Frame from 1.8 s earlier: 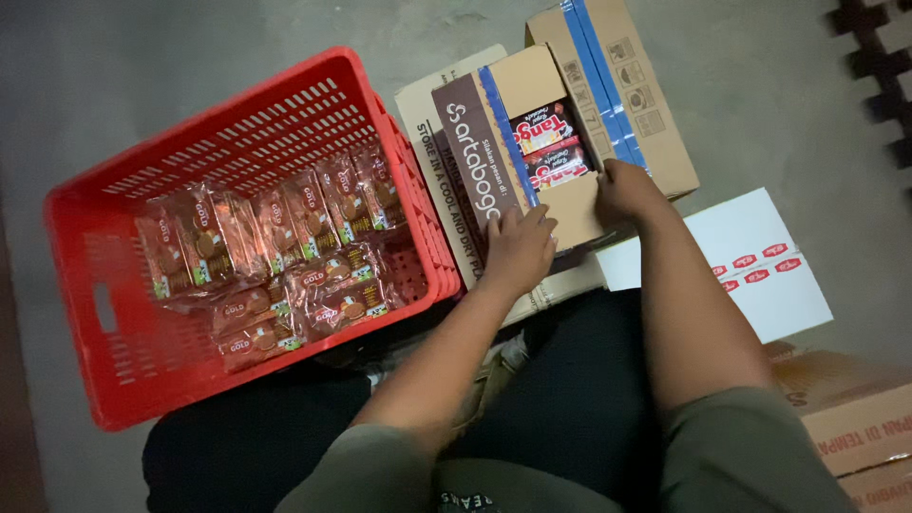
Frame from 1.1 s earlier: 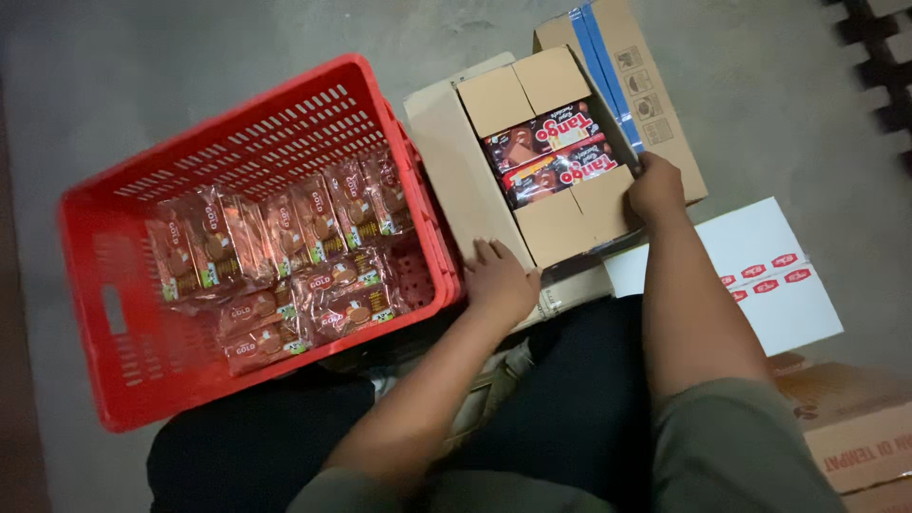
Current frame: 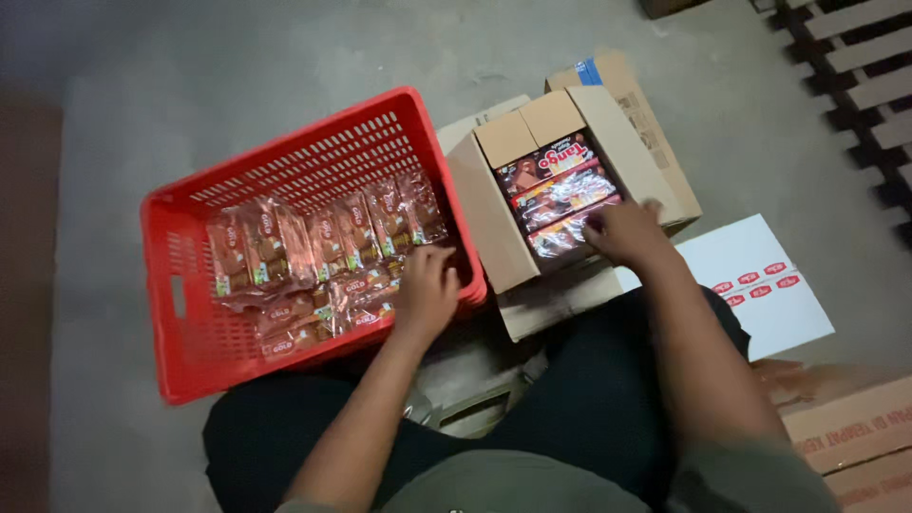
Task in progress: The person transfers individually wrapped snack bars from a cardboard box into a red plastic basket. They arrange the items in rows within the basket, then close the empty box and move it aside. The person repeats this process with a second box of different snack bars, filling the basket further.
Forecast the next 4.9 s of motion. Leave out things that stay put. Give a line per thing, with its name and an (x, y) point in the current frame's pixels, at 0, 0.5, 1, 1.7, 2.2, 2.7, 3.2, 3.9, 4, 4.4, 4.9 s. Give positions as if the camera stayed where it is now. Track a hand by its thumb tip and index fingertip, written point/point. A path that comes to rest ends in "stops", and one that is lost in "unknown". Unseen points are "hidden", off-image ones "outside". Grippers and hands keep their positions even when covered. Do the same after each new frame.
cardboard box of Tango wafers: (559, 194) (559, 200) (552, 200) (548, 177) (530, 180) (546, 191) (538, 190) (543, 191) (539, 192) (527, 203) (537, 207)
left hand: (452, 269)/(456, 254) (438, 281)/(441, 279) (443, 283)/(450, 281) (448, 284)/(452, 286) (444, 286)/(445, 293) (442, 284)/(441, 293) (441, 281)/(438, 292) (446, 278)/(449, 290) stops
right hand: (587, 229)/(588, 230) (586, 266)/(577, 249) (563, 264)/(558, 264) (536, 168)/(534, 152) (516, 124)/(510, 96) (510, 148)/(510, 121) (532, 134)/(522, 106) (611, 226)/(605, 214) (606, 226)/(599, 214) (601, 220)/(603, 215) (614, 252)/(627, 234)

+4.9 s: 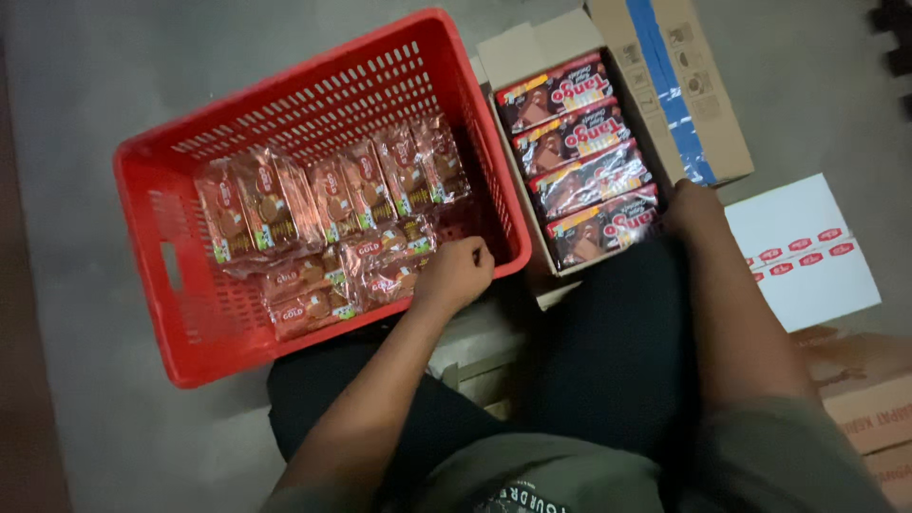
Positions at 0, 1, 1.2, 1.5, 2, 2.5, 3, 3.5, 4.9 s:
Tango chocolate wafer pack: (604, 229) (604, 229) (604, 229) (604, 229) (604, 229) (604, 230) (604, 226) (616, 218) (483, 264)
left hand: (485, 253)/(486, 265) (489, 259)/(490, 265) (489, 263)/(490, 269) (486, 264)/(489, 271) (487, 261)/(490, 269) (492, 253)/(492, 264) (489, 255)/(489, 265) (492, 260)/(492, 269) (462, 283)/(447, 274)
right hand: (664, 218)/(678, 197) (591, 245)/(591, 211) (599, 232)/(588, 212) (600, 234)/(593, 213) (609, 246)/(595, 214) (619, 222)/(664, 205) (647, 210)/(664, 200) (608, 225)/(612, 227) (490, 284)/(507, 271)

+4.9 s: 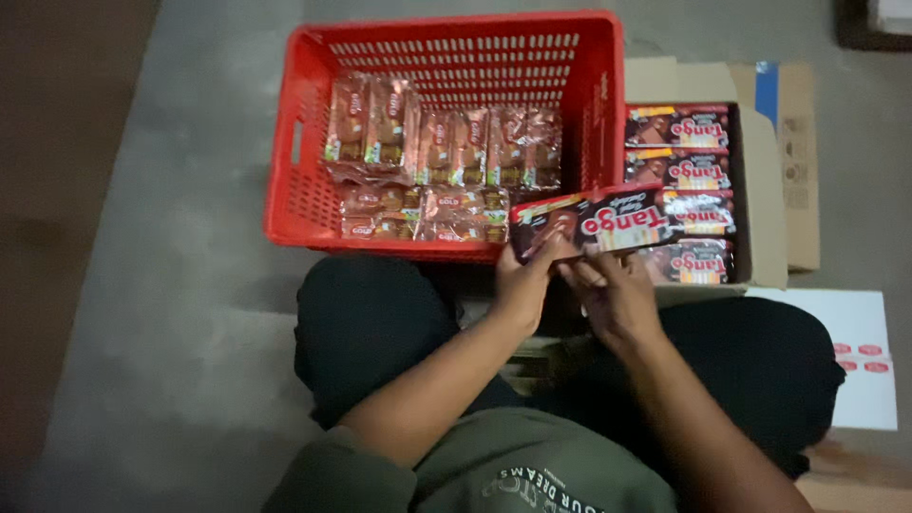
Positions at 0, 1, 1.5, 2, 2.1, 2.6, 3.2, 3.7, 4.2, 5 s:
Tango chocolate wafer pack: (591, 224) (441, 130) (447, 135) (441, 135) (441, 137) (440, 138) (438, 135) (433, 144) stops
left hand: (566, 233)/(546, 228) (451, 150)/(441, 161) (471, 173)/(471, 148) (453, 179)/(454, 139) (455, 177)/(454, 140) (461, 170)/(449, 141) (451, 171)/(449, 133) (480, 167)/(482, 166) (497, 227)/(499, 219) (502, 224)/(501, 228)
right hand: (588, 243)/(603, 240) (590, 182)/(617, 170) (594, 179)/(616, 161) (602, 183)/(622, 164) (602, 183)/(623, 163) (602, 184)/(622, 166) (597, 177)/(623, 163) (594, 183)/(617, 179) (619, 175)/(617, 170) (710, 230)/(708, 190)

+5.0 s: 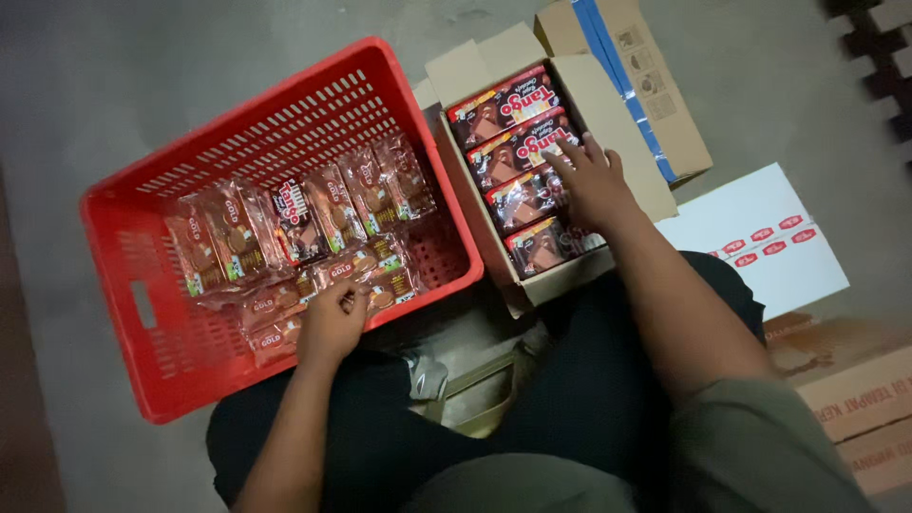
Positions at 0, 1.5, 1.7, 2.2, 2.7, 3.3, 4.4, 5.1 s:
Tango chocolate wafer pack: (539, 195) (514, 236) (489, 272) (408, 349) (290, 234) (318, 200) (326, 199) (315, 198)
left hand: (361, 296)/(365, 298) (355, 290)/(355, 289) (358, 317)/(352, 301) (395, 396)/(368, 336) (305, 268)/(282, 251) (355, 213)/(307, 210) (351, 213)/(327, 210) (331, 214)/(312, 197)
right hand: (572, 193)/(549, 156) (551, 286)/(560, 211) (533, 311)/(514, 239) (459, 355)/(407, 305) (425, 209)/(446, 185) stops

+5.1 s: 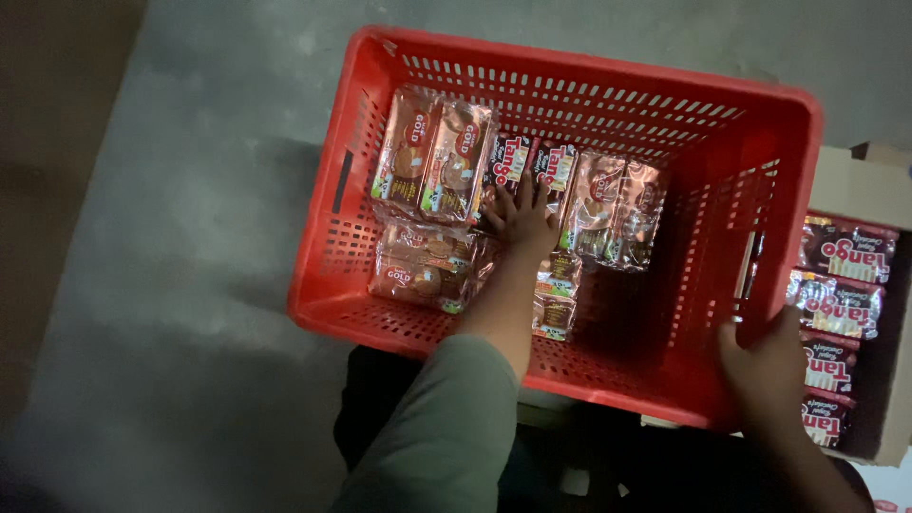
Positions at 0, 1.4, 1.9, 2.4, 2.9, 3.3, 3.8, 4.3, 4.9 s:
Tango chocolate wafer pack: (834, 304) (834, 304) (834, 304) (834, 304) (816, 303) (812, 310) (797, 307) (815, 321) (850, 394)
left hand: (555, 213)/(543, 179) (597, 374)/(586, 365) (600, 365)/(593, 354) (602, 369)/(588, 371) (595, 354)/(584, 354) (580, 345)/(580, 332) (583, 350)/(571, 349) (590, 353)/(578, 360) (606, 381)/(600, 378)
right hand: (727, 321)/(756, 317) (739, 340)/(756, 330) (809, 372)/(808, 348) (826, 370)/(851, 322) (842, 349)/(850, 290) (802, 350)/(842, 282) (773, 354)/(826, 297) (791, 358)/(857, 304) (849, 447)/outside

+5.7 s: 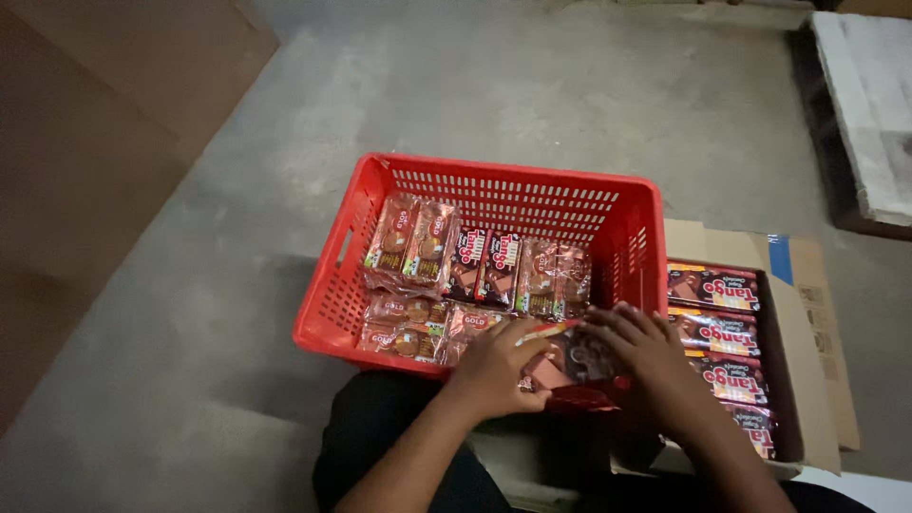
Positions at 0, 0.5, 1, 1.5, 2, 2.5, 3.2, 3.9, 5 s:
Tango chocolate wafer pack: (570, 356) (524, 258) (548, 263) (537, 270) (542, 269) (542, 267) (535, 261) (543, 270) (543, 270)
left hand: (543, 394)/(549, 348) (538, 292)/(513, 280) (570, 284)/(536, 262) (555, 301)/(526, 272) (538, 312)/(542, 273) (550, 302)/(541, 268) (558, 282)/(542, 263) (550, 351)/(538, 359) (551, 349)/(539, 353)
right hand: (604, 391)/(583, 324) (629, 302)/(666, 279) (636, 298)/(665, 277) (635, 294)/(660, 276) (639, 297)/(668, 276) (640, 297)/(668, 275) (635, 297)/(667, 273) (657, 294)/(669, 284) (746, 356)/(744, 348)

